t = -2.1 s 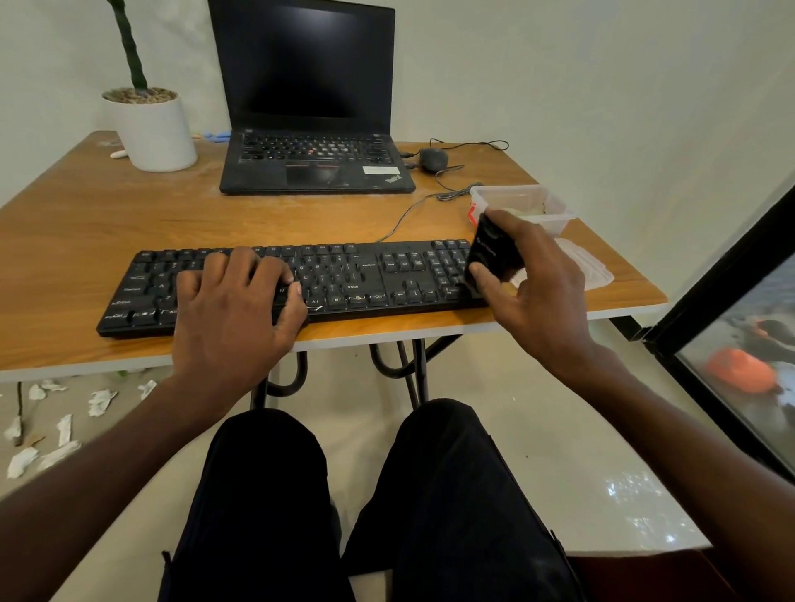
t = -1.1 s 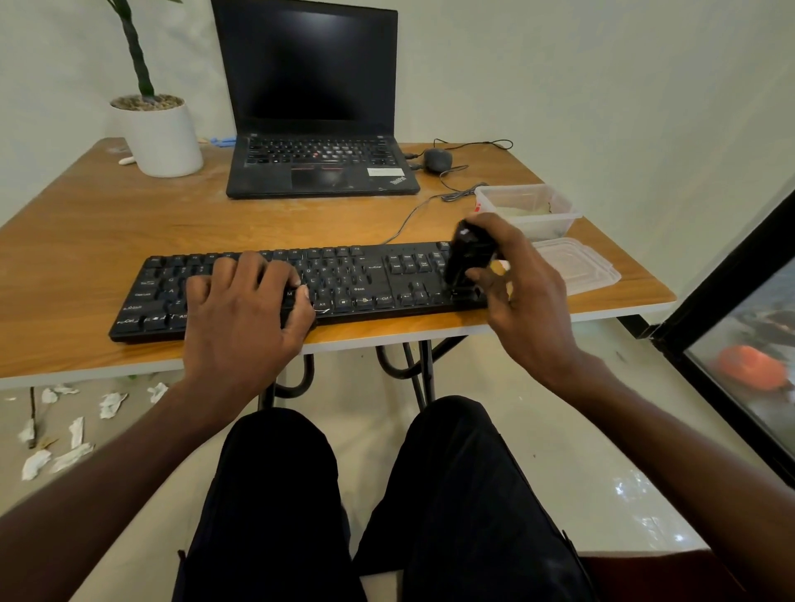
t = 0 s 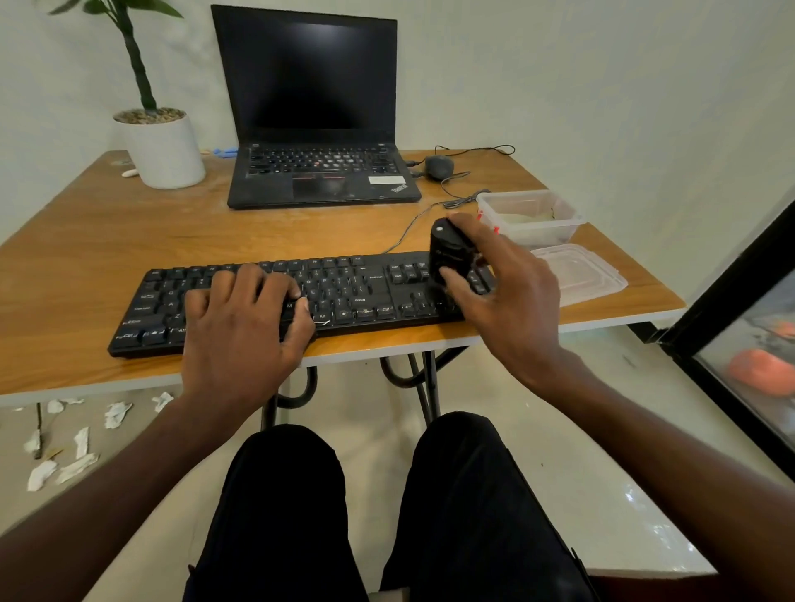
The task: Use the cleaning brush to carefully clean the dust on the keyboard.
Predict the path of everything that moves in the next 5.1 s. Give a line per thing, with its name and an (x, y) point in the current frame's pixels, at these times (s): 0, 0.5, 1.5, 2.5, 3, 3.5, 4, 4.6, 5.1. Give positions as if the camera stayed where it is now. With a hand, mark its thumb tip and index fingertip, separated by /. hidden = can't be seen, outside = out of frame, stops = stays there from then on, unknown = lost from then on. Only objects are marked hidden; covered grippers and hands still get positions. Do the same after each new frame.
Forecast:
black cleaning brush: (448, 256) (479, 260) (313, 244) (123, 278) (89, 317) (96, 280) (86, 280) (101, 284) (176, 296)
left hand: (295, 304)/(278, 295) (295, 305)/(279, 297) (128, 262)/(123, 236) (159, 364)/(143, 253) (165, 362)/(170, 294) (161, 360)/(151, 261) (162, 362)/(152, 257) (160, 360)/(145, 254) (160, 357)/(146, 263)
right hand: (453, 267)/(468, 209) (466, 276)/(497, 223) (312, 253)/(317, 179) (122, 281)/(44, 230) (102, 320)/(8, 275) (109, 291)/(33, 235) (96, 293)/(37, 228) (111, 302)/(44, 239) (172, 300)/(88, 252)

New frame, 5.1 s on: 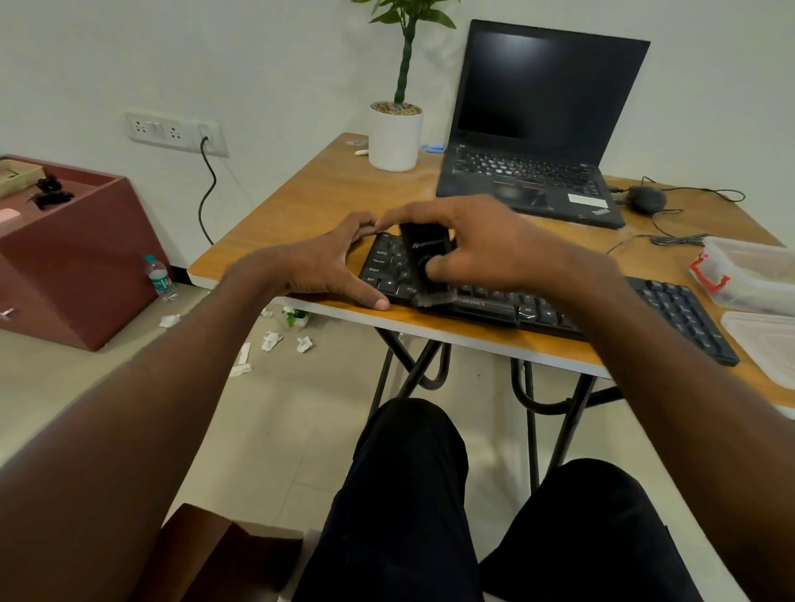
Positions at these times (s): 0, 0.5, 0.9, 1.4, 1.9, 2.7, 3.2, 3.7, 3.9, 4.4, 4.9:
black cleaning brush: (427, 257) (435, 246) (438, 258) (490, 256) (498, 266) (463, 250) (519, 268) (542, 264) (561, 292) (593, 288) (562, 285)
left hand: (380, 304)/(383, 226) (381, 303)/(384, 222) (383, 307)/(386, 224) (380, 305)/(384, 226) (383, 306)/(386, 224) (384, 307)/(387, 225) (432, 317)/(436, 228) (489, 314)/(484, 245) (489, 318)/(477, 276) (492, 320)/(482, 284) (491, 320)/(487, 287)
right hand: (424, 259)/(382, 206) (433, 262)/(400, 202) (448, 272)/(410, 227) (481, 276)/(465, 220) (489, 278)/(462, 228) (474, 260)/(454, 213) (520, 283)/(495, 231) (535, 287)/(519, 224) (563, 318)/(556, 254) (592, 316)/(591, 234) (573, 311)/(572, 234)

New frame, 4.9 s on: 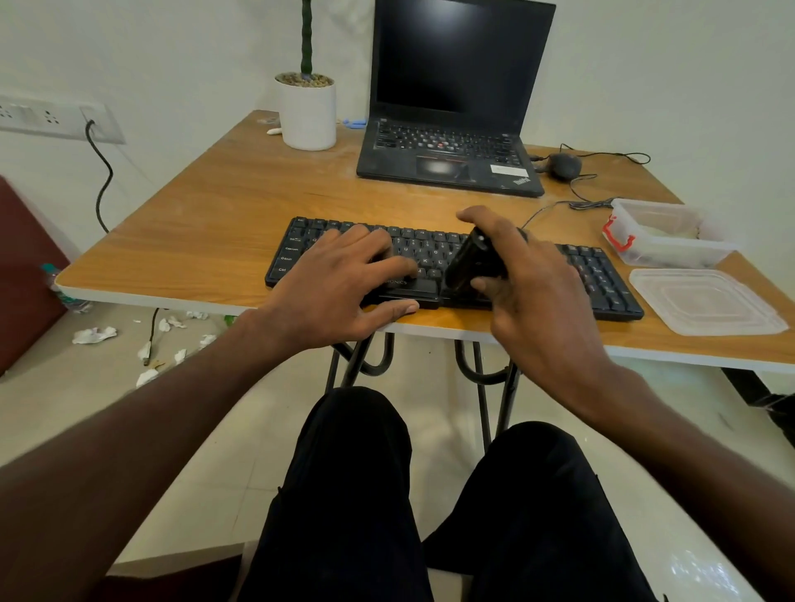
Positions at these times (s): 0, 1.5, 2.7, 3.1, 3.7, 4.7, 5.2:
black cleaning brush: (473, 258) (483, 275) (582, 248) (554, 246) (594, 253) (641, 261) (660, 263)
left hand: (410, 301)/(406, 267) (407, 299)/(406, 266) (460, 302)/(446, 275) (449, 298)/(441, 272) stops
right hand: (487, 284)/(476, 205) (490, 299)/(491, 254) (580, 271)/(608, 201) (548, 264)/(570, 199) (590, 276)/(607, 213) (652, 298)/(658, 223) (665, 301)/(686, 224)

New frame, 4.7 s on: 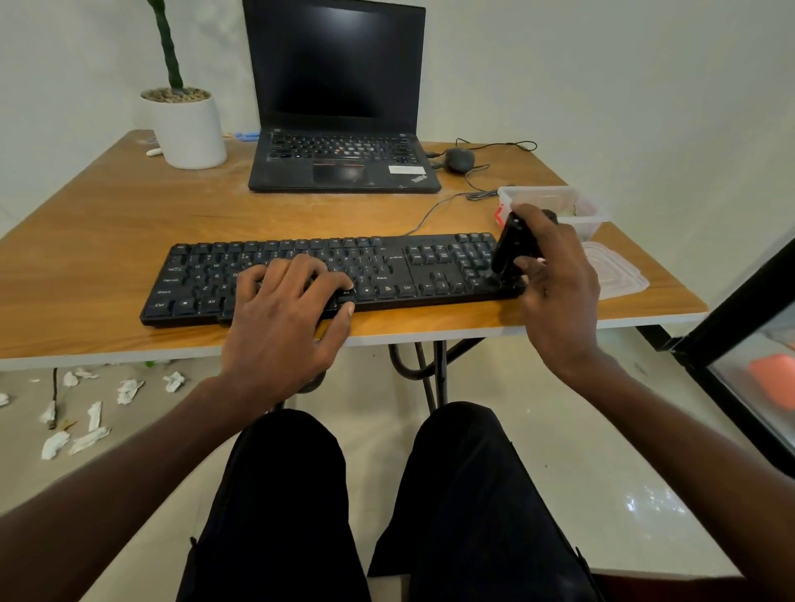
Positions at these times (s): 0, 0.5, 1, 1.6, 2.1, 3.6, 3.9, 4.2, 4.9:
black cleaning brush: (515, 246) (531, 244) (537, 234) (439, 211) (482, 203) (479, 280) (480, 279) (478, 275) (583, 270)
left hand: (343, 307)/(336, 283) (341, 307)/(336, 284) (341, 307)/(334, 284) (343, 308)/(336, 284) (344, 308)/(338, 285) (445, 307)/(438, 258) (449, 306)/(443, 254) (446, 302)/(437, 250) (431, 305)/(422, 281)
right hand: (531, 278)/(521, 209) (543, 279)/(544, 207) (543, 265)/(554, 201) (426, 219)/(453, 166) (473, 211)/(497, 160) (467, 279)/(483, 251) (475, 275)/(483, 245) (469, 297)/(469, 247) (595, 276)/(572, 250)

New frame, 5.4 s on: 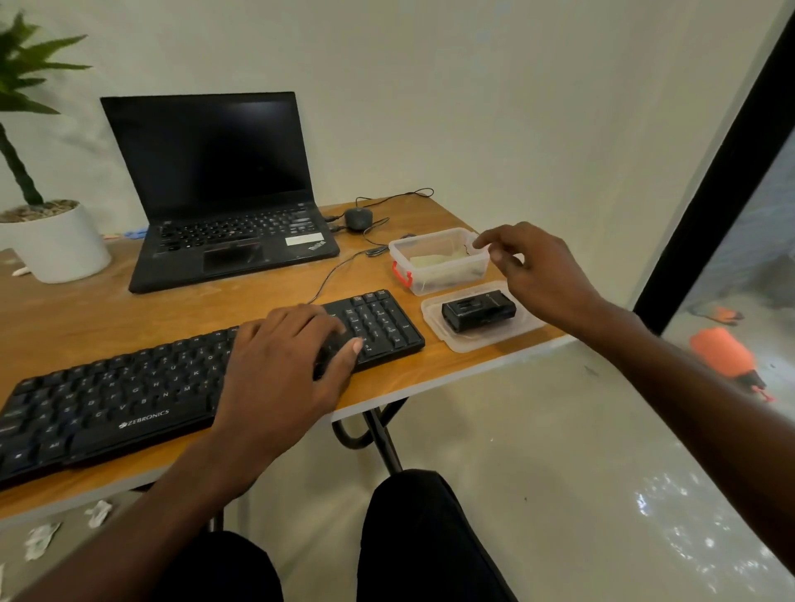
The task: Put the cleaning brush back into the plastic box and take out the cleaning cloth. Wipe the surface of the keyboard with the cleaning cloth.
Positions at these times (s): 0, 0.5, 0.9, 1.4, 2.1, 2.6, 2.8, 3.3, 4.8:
pale yellow cleaning cloth: (434, 261) (434, 261) (423, 263) (396, 225) (237, 354) (162, 333) (103, 352) (81, 368) (51, 375)
left hand: (351, 343)/(339, 337) (383, 319)/(375, 322) (383, 318)/(375, 319) (380, 293)/(374, 276) (235, 332)/(229, 332) (50, 393)/(9, 349) (55, 451)/(3, 365) (59, 482)/(1, 366) (59, 482)/(15, 371)
right hand: (500, 251)/(478, 244) (445, 247)/(436, 249) (432, 266)/(436, 251) (406, 213)/(404, 215) (280, 324)/(245, 333) (165, 314)/(183, 289) (116, 340)/(111, 307) (113, 346)/(83, 338) (111, 370)/(76, 360)

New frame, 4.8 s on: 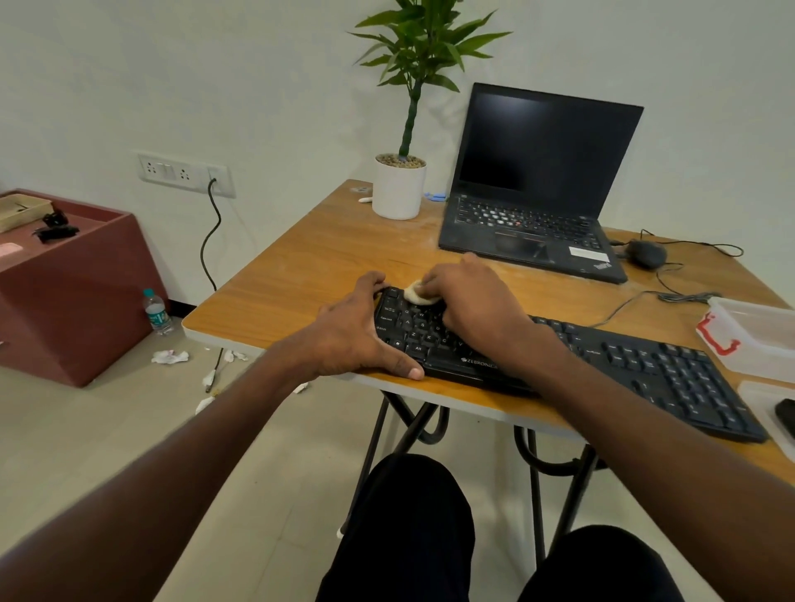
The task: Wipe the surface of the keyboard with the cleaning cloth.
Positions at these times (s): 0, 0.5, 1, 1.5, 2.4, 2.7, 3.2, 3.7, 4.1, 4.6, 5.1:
pale yellow cleaning cloth: (420, 293) (407, 298) (441, 296) (473, 295) (499, 307) (542, 315) (476, 303) (417, 291) (413, 291) (471, 296) (501, 310)
left hand: (427, 377)/(393, 278) (431, 374)/(395, 278) (429, 375)/(394, 279) (435, 376)/(407, 276) (437, 381)/(417, 279) (439, 381)/(418, 280) (438, 380)/(414, 275) (440, 379)/(407, 254) (441, 378)/(410, 254) (444, 374)/(412, 268) (440, 375)/(410, 276)
right hand: (442, 306)/(421, 286) (439, 319)/(415, 293) (434, 315)/(419, 299) (481, 309)/(466, 281) (528, 332)/(499, 299) (559, 332)/(532, 303) (539, 319)/(542, 314) (434, 314)/(409, 287) (430, 304)/(416, 284) (496, 308)/(469, 283) (527, 331)/(496, 303)

